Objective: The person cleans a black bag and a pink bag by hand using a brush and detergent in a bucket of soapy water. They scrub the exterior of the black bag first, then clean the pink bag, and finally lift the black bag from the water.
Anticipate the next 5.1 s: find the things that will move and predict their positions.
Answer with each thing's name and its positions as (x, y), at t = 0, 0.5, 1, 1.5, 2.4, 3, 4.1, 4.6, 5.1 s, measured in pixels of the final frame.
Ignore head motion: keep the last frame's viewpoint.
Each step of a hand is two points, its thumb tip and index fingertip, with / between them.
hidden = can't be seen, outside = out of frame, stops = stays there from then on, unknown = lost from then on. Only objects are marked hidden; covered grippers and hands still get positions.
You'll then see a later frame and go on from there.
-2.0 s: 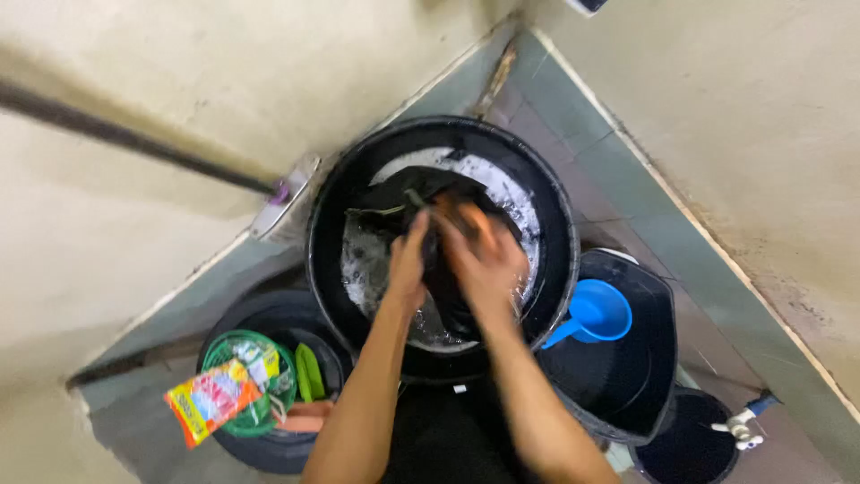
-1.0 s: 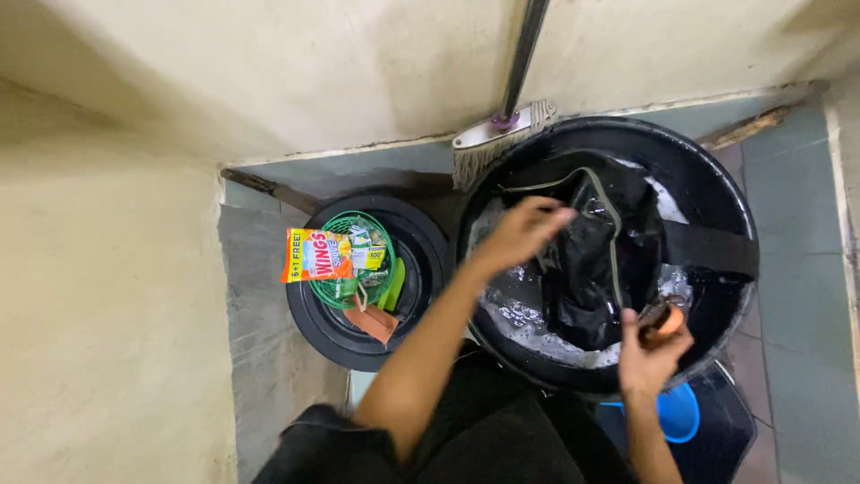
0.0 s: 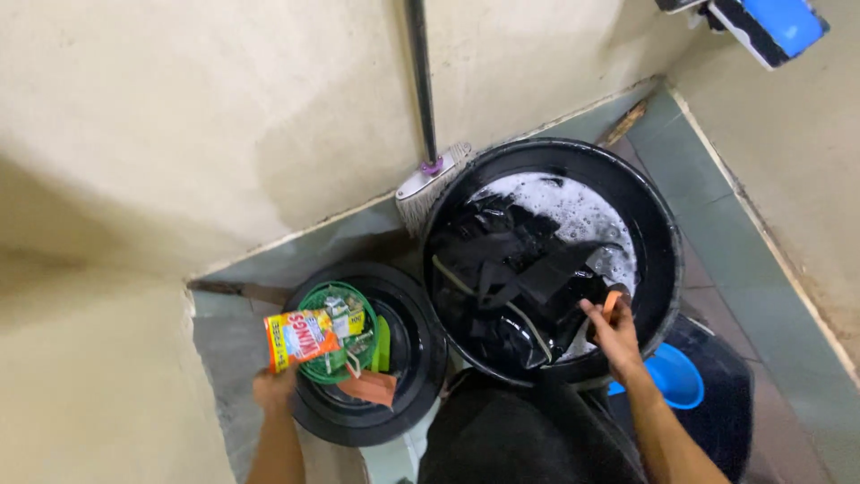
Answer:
black zippered bag: (517, 282) (517, 282) (517, 282) (517, 282) (517, 282) (517, 282) (528, 277) (503, 268) (496, 260)
orange scrub brush: (611, 304) (625, 313) (617, 323) (617, 323) (617, 323) (617, 323) (617, 323) (646, 251) (570, 215)
orange Wings detergent sachet: (301, 337) (315, 290) (587, 245) (669, 222) (773, 293) (411, 260) (346, 316) stops
left hand: (297, 351)/(265, 364) (317, 305)/(307, 302) (561, 244)/(555, 235) (611, 213)/(604, 204) (687, 283)/(680, 273) (384, 272)/(397, 271) (483, 268)/(461, 256) (435, 275)/(404, 259) (432, 248)/(417, 249)
right hand: (583, 306)/(608, 297) (601, 321)/(618, 310) (643, 277)/(599, 243) (728, 212)/(750, 193) (850, 270)/(857, 274) (604, 306)/(587, 297) (602, 323)/(609, 322) (625, 264)/(644, 246) (560, 226)/(585, 210)

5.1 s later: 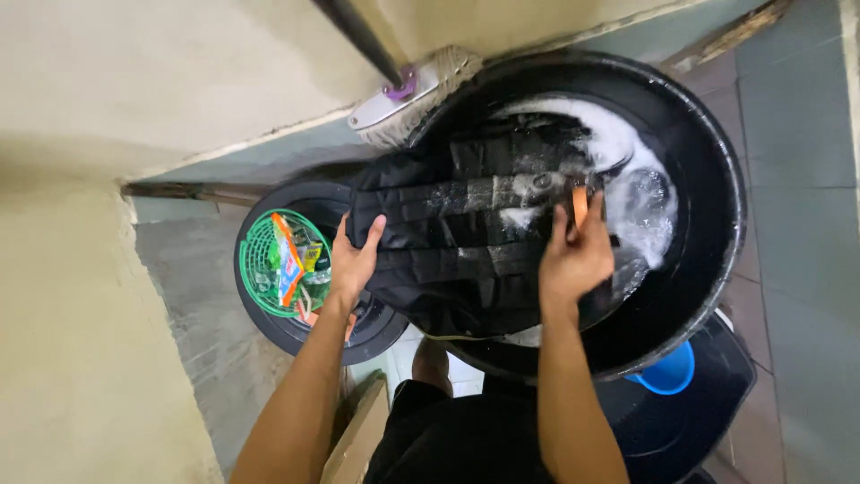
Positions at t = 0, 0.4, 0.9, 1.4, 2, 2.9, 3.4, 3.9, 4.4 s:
black zippered bag: (470, 235) (492, 220) (494, 219) (474, 226) (481, 225) (480, 229) (498, 225) (501, 224) (494, 231)
orange scrub brush: (579, 207) (402, 214) (465, 213) (486, 197) (581, 199) (531, 208) (538, 225) (551, 240) (513, 246)
left hand: (382, 219)/(369, 209) (376, 226)/(380, 217) (391, 222)/(381, 197) (386, 228)/(368, 186) (367, 213)/(365, 213) (356, 192)/(363, 209) (376, 188)/(381, 199) (381, 204)/(386, 208) (377, 204)/(386, 213)
right hand: (563, 214)/(604, 199) (398, 234)/(402, 214) (464, 229)/(461, 209) (470, 207)/(484, 194) (549, 191)/(567, 185) (511, 212)/(528, 214) (512, 231)/(527, 221) (523, 246)/(548, 247) (500, 250)/(505, 237)

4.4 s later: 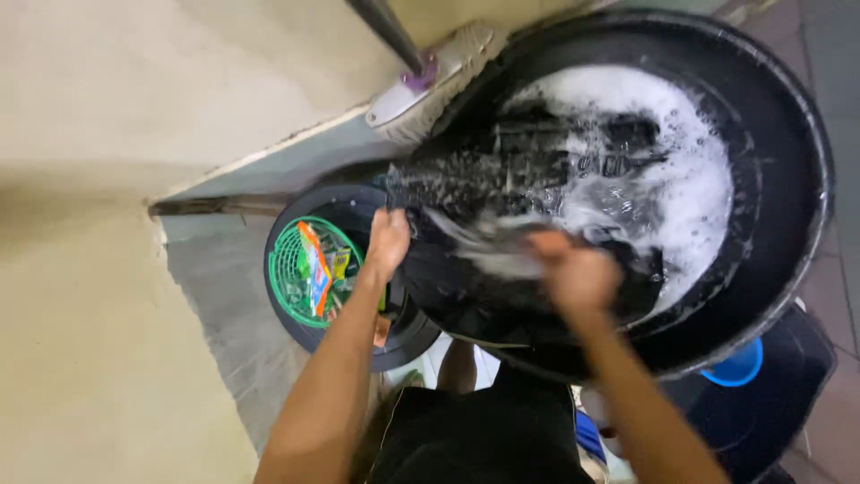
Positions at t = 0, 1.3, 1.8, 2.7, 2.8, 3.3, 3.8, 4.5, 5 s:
black zippered bag: (524, 229) (542, 236) (546, 216) (542, 216) (547, 209) (549, 216) (543, 222) (564, 223) (555, 232)
orange scrub brush: (547, 243) (562, 156) (657, 180) (453, 247) (491, 268) (579, 285) (592, 273) (481, 249) (615, 269)
left hand: (399, 206)/(409, 214) (447, 229)/(426, 189) (420, 199)/(424, 207) (425, 180)/(423, 173) (419, 178)/(420, 177) (430, 192)/(433, 194) (421, 208)/(422, 209) (431, 209)/(437, 212) (452, 306)/(463, 232)
right hand: (532, 248)/(537, 234) (535, 155)/(550, 144) (637, 172)/(669, 174) (447, 242)/(448, 243) (488, 263)/(500, 262) (552, 284)/(565, 282) (573, 269)/(591, 271) (473, 237)/(486, 237) (553, 337)/(582, 264)

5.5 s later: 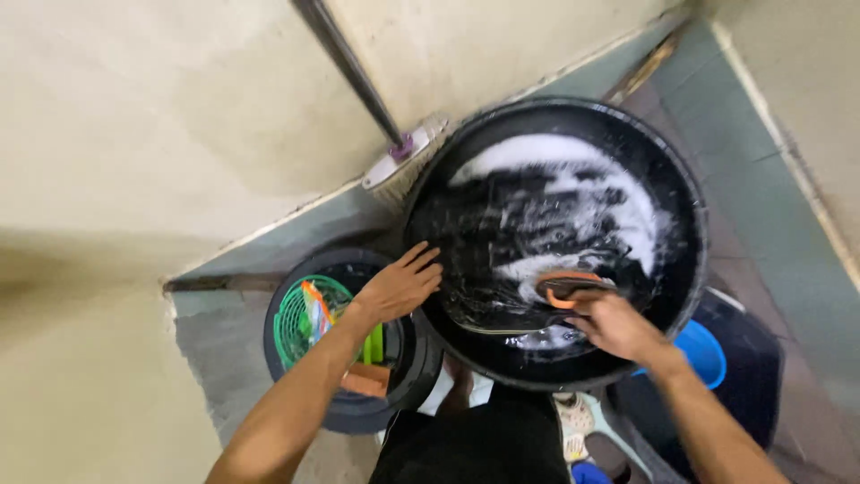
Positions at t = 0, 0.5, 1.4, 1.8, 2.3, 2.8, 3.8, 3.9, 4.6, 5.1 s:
black zippered bag: (524, 249) (531, 230) (488, 234) (481, 219) (493, 224) (500, 217) (503, 210) (505, 200) (501, 213) (482, 225)
orange scrub brush: (571, 286) (645, 112) (532, 168) (504, 186) (554, 172) (596, 204) (614, 204) (529, 222) (545, 226) (533, 235)
left hand: (431, 293)/(439, 279) (423, 204)/(427, 219) (400, 270)/(404, 226) (389, 247)/(399, 213) (385, 240)/(395, 211) (384, 231)/(387, 206) (402, 201)/(399, 206) (404, 196)/(400, 204) (426, 215)/(423, 219) (401, 234)/(400, 231)
right hand: (572, 325)/(565, 309) (605, 169)/(648, 111) (504, 176)/(516, 179) (482, 192)/(490, 189) (522, 173)/(535, 180) (575, 203)/(593, 196) (573, 199)/(596, 192) (516, 218)/(525, 211) (518, 229)/(523, 224) (512, 243)/(522, 237)

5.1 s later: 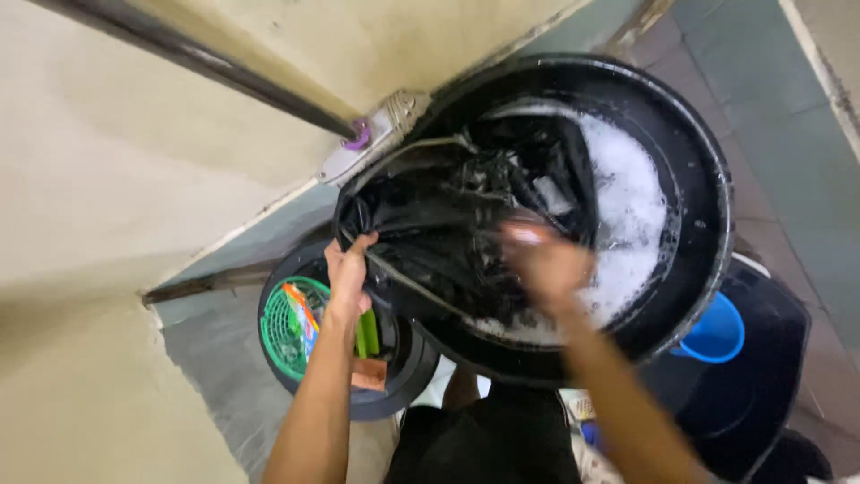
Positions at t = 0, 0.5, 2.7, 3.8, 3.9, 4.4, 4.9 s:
black zippered bag: (468, 222) (482, 220) (469, 223) (492, 222) (494, 224) (493, 223) (516, 248)
orange scrub brush: (524, 235) (498, 242) (599, 202) (568, 154) (559, 176) (484, 124) (480, 254)
left hand: (377, 240)/(376, 236) (379, 241)/(381, 232) (346, 230)/(351, 226) (370, 235)/(363, 218) (379, 237)/(369, 209) (391, 268)/(408, 209) (446, 249)/(434, 267)
right hand: (500, 247)/(512, 236) (480, 242)/(494, 240) (572, 187)/(587, 191) (549, 155)/(571, 136) (524, 165)/(542, 161) (455, 138)/(463, 130) (459, 241)/(483, 240)

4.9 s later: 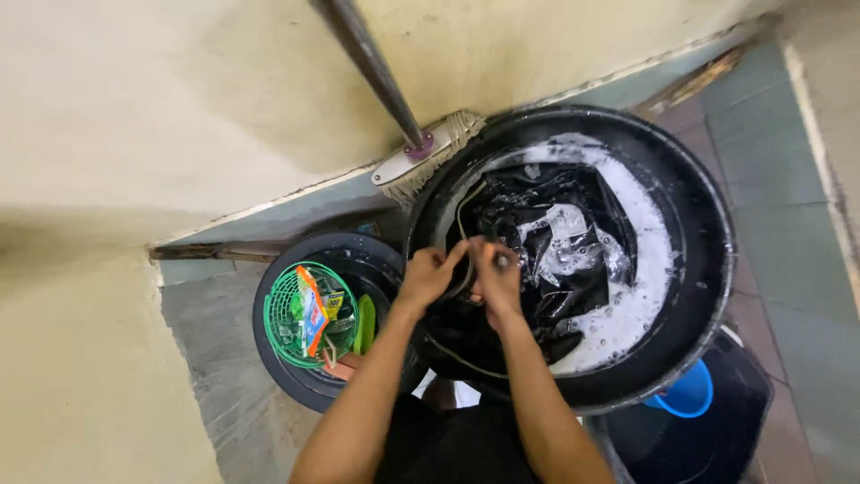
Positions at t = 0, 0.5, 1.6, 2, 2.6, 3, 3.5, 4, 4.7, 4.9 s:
black zippered bag: (531, 262) (526, 287) (546, 315) (571, 242) (557, 249) (539, 237) (529, 219) (544, 229) (519, 232) (526, 235)
orange scrub brush: (494, 262) (558, 281) (631, 357) (605, 308) (610, 311) (625, 164) (563, 185) (466, 234) (516, 205) (607, 183)
left hand: (469, 250)/(450, 266) (478, 254)/(470, 264) (538, 228)/(484, 240) (535, 268)/(520, 239) (494, 267)/(492, 232) (469, 262)/(485, 218) (456, 234)/(474, 196) (444, 231)/(455, 202) (423, 233)/(436, 204) (432, 215)/(421, 187)
right hand: (479, 245)/(497, 250) (535, 274)/(546, 267) (657, 319)/(652, 327) (588, 292)/(605, 312) (596, 304)/(601, 304) (595, 174)/(621, 168) (520, 207)/(541, 194) (470, 238)/(486, 240) (494, 212)/(497, 209) (604, 178)/(606, 181)

